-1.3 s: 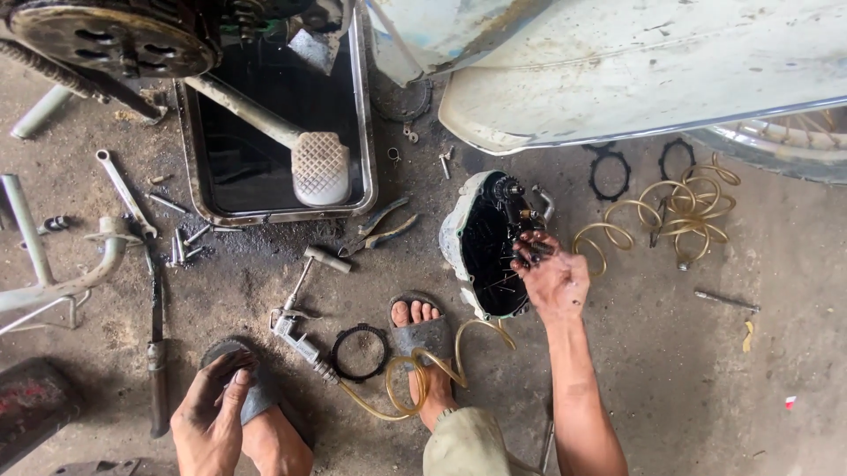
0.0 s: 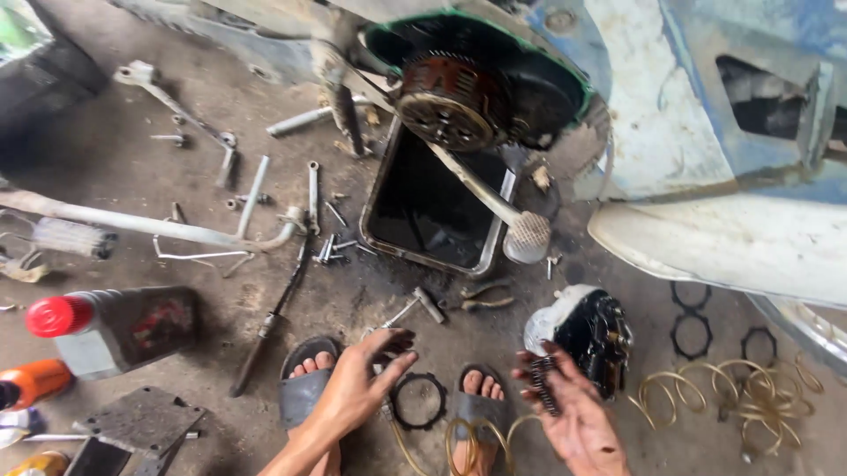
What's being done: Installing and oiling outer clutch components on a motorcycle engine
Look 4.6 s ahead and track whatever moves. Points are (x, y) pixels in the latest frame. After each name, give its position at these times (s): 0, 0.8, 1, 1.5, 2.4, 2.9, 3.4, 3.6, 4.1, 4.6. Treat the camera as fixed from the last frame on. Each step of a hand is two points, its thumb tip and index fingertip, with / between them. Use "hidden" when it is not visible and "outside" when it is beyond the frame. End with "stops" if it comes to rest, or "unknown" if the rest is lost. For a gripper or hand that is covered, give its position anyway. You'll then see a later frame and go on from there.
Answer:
black coil clutch spring: (540, 368) (439, 173) (444, 163) (444, 151) hidden hidden hidden hidden hidden hidden
black coil clutch spring: (548, 399) (437, 202) (439, 205) (443, 196) (407, 171) (420, 135) (422, 133) (420, 125) stops
black coil clutch spring: hidden hidden hidden hidden (432, 238) (431, 224) (462, 155) (464, 150) (459, 143) (454, 135)
left hand: (412, 356)/(412, 338) (348, 271)/(356, 265) (353, 269)/(359, 263) (352, 268)/(357, 262) (401, 196)/(394, 173) (418, 154)/(400, 137) (416, 145)/(396, 130) (397, 160)/(381, 149) (371, 234)/(362, 226) (345, 292)/(344, 285)
right hand: (554, 375)/(543, 348) (445, 188)/(443, 181) (443, 184)/(447, 179) (448, 165)/(448, 163) (453, 222)/(428, 222) (435, 247)/(438, 230) (458, 182)/(469, 171) (456, 176)/(465, 168) (449, 193)/(446, 205) (577, 352)/(570, 329)

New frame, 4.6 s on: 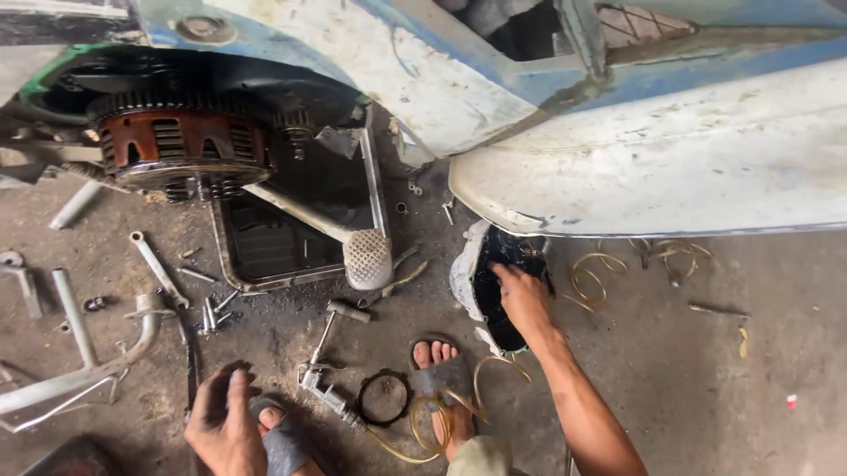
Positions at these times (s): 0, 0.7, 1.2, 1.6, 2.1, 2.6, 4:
black coil clutch spring: hidden (408, 377) (189, 206) hidden hidden hidden hidden
left hand: (238, 373)/(235, 364) (402, 403)/(407, 377) (203, 245)/(181, 230) (202, 206)/(153, 203) (185, 208)/(137, 215) (230, 367)/(225, 362) (238, 377)/(242, 375)
right hand: (505, 286)/(492, 266) (423, 377)/(423, 363) (505, 303)/(520, 275) (519, 296)/(528, 281) (511, 289)/(507, 280) (499, 291)/(503, 270) (494, 265)/(489, 277)

